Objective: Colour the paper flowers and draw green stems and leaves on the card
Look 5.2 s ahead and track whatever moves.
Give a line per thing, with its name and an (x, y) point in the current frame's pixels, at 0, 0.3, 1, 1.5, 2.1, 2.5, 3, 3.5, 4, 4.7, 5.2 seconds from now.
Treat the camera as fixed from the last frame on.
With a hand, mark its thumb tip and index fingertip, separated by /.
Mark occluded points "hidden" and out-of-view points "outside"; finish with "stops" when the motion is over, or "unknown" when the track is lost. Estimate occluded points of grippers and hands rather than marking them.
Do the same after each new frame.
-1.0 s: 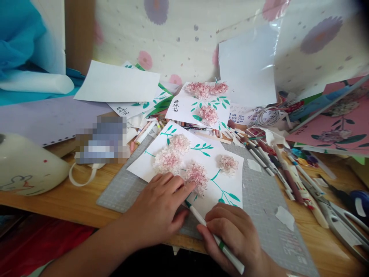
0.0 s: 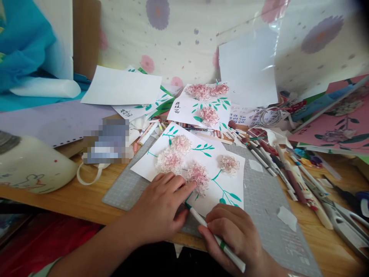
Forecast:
white marker pen with green tip and band: (215, 236) (215, 236) (231, 229) (244, 232) (238, 221) (234, 211) (232, 211) (230, 224) (231, 219) (231, 213) (231, 222)
left hand: (182, 207)/(198, 187) (182, 208)/(198, 187) (181, 206)/(198, 186) (184, 204)/(197, 199) (187, 192)/(207, 187) (187, 189)/(206, 187) (186, 188)/(206, 187) (186, 187)/(207, 186) (171, 204)/(188, 206) (173, 205)/(188, 209) (173, 205)/(187, 210)
right hand: (206, 224)/(210, 239) (205, 224)/(210, 239) (222, 215)/(229, 235) (233, 213)/(239, 234) (228, 208)/(238, 227) (224, 198)/(230, 213) (222, 199)/(230, 215) (222, 210)/(230, 229) (220, 205)/(229, 223) (222, 200)/(227, 216) (221, 208)/(227, 224)

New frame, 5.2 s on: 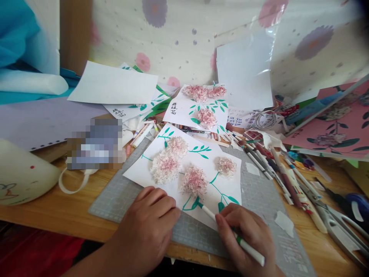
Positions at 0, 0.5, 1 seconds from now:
white marker pen with green tip and band: (231, 232) (223, 244) (218, 246)
right hand: (220, 217)/(226, 235) (213, 228)/(217, 246) (208, 232)/(210, 249)

